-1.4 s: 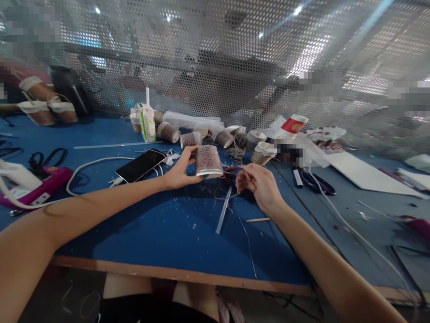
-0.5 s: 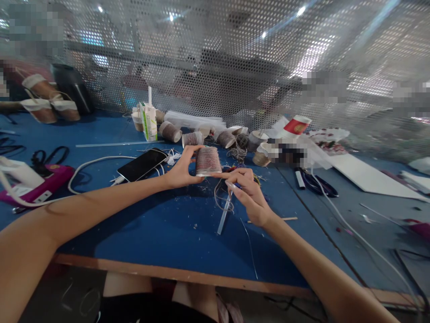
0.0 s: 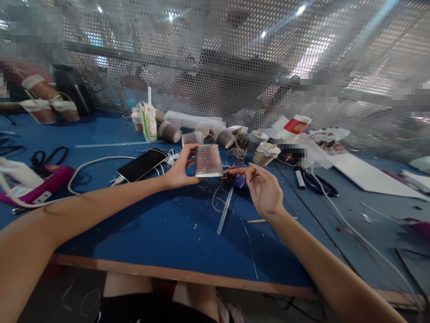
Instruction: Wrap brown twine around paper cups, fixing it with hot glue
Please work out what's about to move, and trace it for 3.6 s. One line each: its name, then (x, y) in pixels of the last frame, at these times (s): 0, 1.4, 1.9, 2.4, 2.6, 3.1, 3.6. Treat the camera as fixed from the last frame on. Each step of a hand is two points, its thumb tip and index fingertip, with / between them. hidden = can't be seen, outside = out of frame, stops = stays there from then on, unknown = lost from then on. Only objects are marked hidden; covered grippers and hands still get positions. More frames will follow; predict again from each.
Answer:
twine-wrapped paper cup: (208, 161) (216, 172) (204, 151) (199, 148) (200, 148) (206, 158) (207, 159)
blue hot glue gun: (239, 180) (239, 180) (239, 180) (238, 178) (248, 170) (251, 175) (246, 177)
brown twine strand: (218, 194) (209, 190) stops
left hand: (204, 179)/(201, 149) (209, 187)/(217, 154) (205, 168)/(192, 137) (204, 166)/(187, 137) (204, 166)/(188, 137) (205, 173)/(200, 144) (205, 174)/(201, 145)
right hand: (252, 163)/(250, 182) (222, 187)/(233, 162) (244, 174)/(254, 167) (242, 189)/(245, 181) (245, 177)/(250, 172) (237, 180)/(240, 179) (231, 183)/(237, 177)

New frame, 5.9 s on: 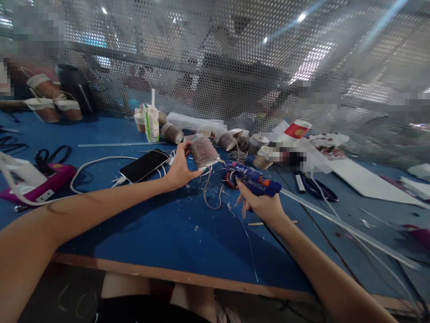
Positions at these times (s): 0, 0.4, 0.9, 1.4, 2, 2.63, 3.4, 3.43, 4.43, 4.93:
twine-wrapped paper cup: (204, 153) (204, 153) (206, 154) (209, 157) (212, 161) stops
blue hot glue gun: hidden (256, 178) (246, 178) (241, 182) stops
brown twine strand: (210, 192) (210, 192) (210, 192) (212, 190) (226, 181) (234, 178) (236, 174) (237, 172) (234, 185) (233, 184)
left hand: (203, 168)/(193, 142) (203, 168)/(192, 143) (207, 170)/(195, 139) (207, 173)/(200, 143) (208, 178)/(205, 148) (208, 182)/(209, 151) (208, 181)/(208, 150) stops

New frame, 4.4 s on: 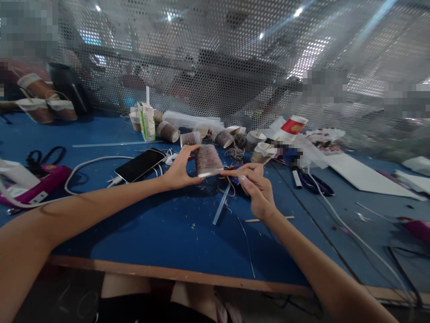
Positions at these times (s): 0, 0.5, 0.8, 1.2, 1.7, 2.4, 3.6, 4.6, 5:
twine-wrapped paper cup: (208, 161) (208, 160) (209, 159) (206, 157) (203, 151) (214, 171) (205, 162) stops
brown twine strand: (228, 182) (229, 181) (228, 181) (221, 181) (221, 181) (221, 181) (225, 173) (220, 171) (224, 173)
left hand: (203, 178)/(203, 147) (203, 178)/(201, 146) (204, 179)/(198, 147) (205, 177)/(197, 146) (202, 173)/(191, 141) (207, 194)/(210, 148) (205, 177)/(202, 149) (204, 177)/(203, 148) (205, 176)/(203, 145)
right hand: (240, 174)/(226, 183) (260, 160)/(262, 181) (259, 161)/(269, 164) (232, 191)/(230, 190) (242, 176)/(244, 179) (219, 188)/(238, 176) (241, 185)/(236, 181) (228, 195)/(225, 193) (241, 188)/(240, 191)

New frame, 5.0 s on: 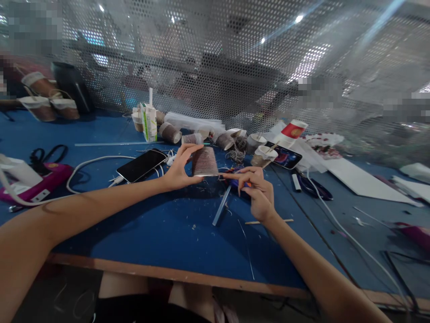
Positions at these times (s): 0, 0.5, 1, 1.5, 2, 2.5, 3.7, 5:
twine-wrapped paper cup: (205, 162) (211, 164) (215, 173) (212, 174) (202, 149) (200, 151) (202, 157) (202, 155)
blue hot glue gun: (236, 181) (236, 181) (236, 181) (236, 181) (236, 181) (242, 176) (238, 185) (245, 181)
brown twine strand: (225, 175) hidden hidden hidden (198, 190) stops
left hand: (206, 178)/(205, 147) (205, 182)/(205, 146) (205, 190)/(209, 150) (208, 193)/(215, 154) (201, 169)/(188, 137) (204, 167)/(190, 139) (200, 171)/(198, 142) (201, 171)/(196, 142)
right hand: (241, 190)/(241, 193) (238, 182)/(250, 152) (222, 194)/(230, 157) (220, 192)/(223, 161) (247, 172)/(250, 163) (244, 182)/(249, 177) (220, 186)/(229, 193) (225, 182)/(231, 188)

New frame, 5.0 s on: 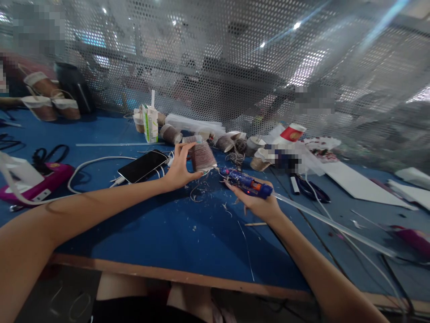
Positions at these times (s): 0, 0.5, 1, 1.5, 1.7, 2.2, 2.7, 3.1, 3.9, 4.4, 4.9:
twine-wrapped paper cup: (203, 157) (203, 156) (205, 157) (206, 159) (205, 157) (209, 164) (212, 169) (209, 170) (207, 168) (208, 166) (211, 167)
brown twine strand: (198, 191) (198, 191) (198, 191) (198, 191) (198, 191) (215, 183) (228, 181) (229, 182) (225, 177) (228, 184) (228, 180)
left hand: (201, 172)/(197, 144) (203, 172)/(197, 143) (203, 172)/(197, 143) (205, 174)/(198, 145) (205, 173)/(196, 145) (206, 179)/(203, 150) (207, 185)/(209, 154) (206, 183)/(211, 152) (207, 183)/(210, 152) (206, 182)/(209, 150) (205, 183)/(204, 152)
right hand: (226, 183)/(231, 190) (229, 181)/(236, 187) (237, 198)/(248, 178) (245, 174)/(235, 177) (237, 173)/(230, 178) (229, 186)/(233, 194) (235, 173)/(244, 184) (250, 170)/(253, 175) (230, 185)/(214, 185) (247, 178)/(247, 202) (252, 167)/(255, 185)

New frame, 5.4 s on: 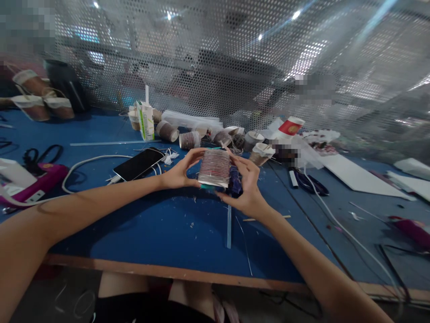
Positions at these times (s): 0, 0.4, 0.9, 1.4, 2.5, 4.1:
twine-wrapped paper cup: (214, 169) (214, 171) (205, 154) (201, 148) (205, 156) (190, 141)
brown twine strand: (220, 178) (215, 179) (209, 181) (209, 181) (212, 173) (202, 165)
left hand: (204, 188)/(209, 150) (206, 189)/(213, 151) (203, 173)/(194, 138) (201, 166)/(188, 136) (202, 174)/(196, 143) (195, 160)/(177, 132)
right hand: (215, 193)/(236, 158) (215, 191)/(235, 160) (251, 160)/(253, 157) (233, 180)/(241, 170) (225, 186)/(226, 189) (236, 190)/(243, 182)

